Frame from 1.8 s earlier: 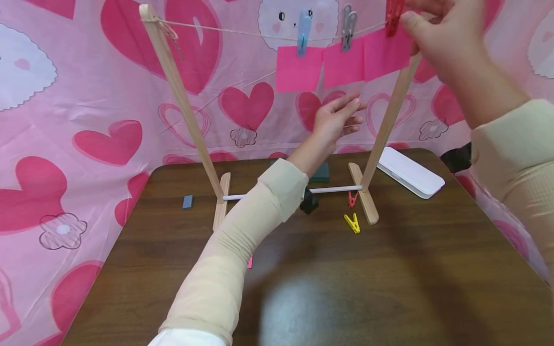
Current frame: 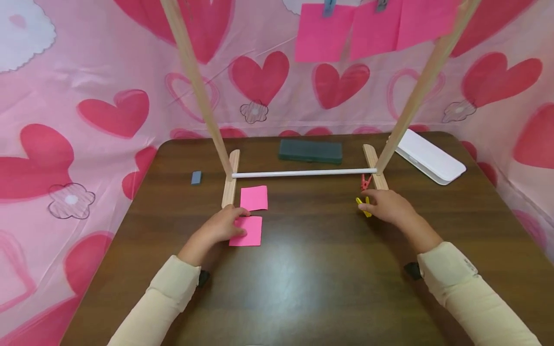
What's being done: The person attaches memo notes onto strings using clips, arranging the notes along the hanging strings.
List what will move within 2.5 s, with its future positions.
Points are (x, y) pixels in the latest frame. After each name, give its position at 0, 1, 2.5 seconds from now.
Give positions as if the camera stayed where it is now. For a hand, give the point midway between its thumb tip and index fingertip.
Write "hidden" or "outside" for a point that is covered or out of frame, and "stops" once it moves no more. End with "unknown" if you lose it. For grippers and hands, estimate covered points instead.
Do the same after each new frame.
right hand: (362, 201) (358, 212) unknown

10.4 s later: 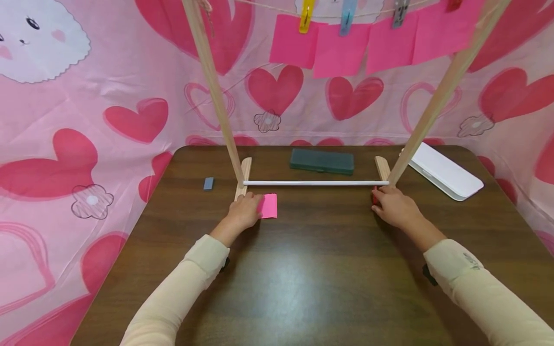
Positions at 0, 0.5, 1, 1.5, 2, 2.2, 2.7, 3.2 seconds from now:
pink memo note: (267, 206) (268, 212) (272, 221) (275, 224) (287, 215) (290, 206) (280, 179) (277, 148)
red clothespin: (375, 197) (366, 204) (357, 218) (359, 220) (346, 223) (343, 213) (330, 184) (319, 154)
left hand: (262, 206) (265, 214) (268, 221) (271, 226) (283, 218) (285, 207) (278, 185) (275, 157)
right hand: (375, 201) (368, 213) (355, 217) (359, 226) (347, 227) (341, 217) (331, 180) (320, 148)

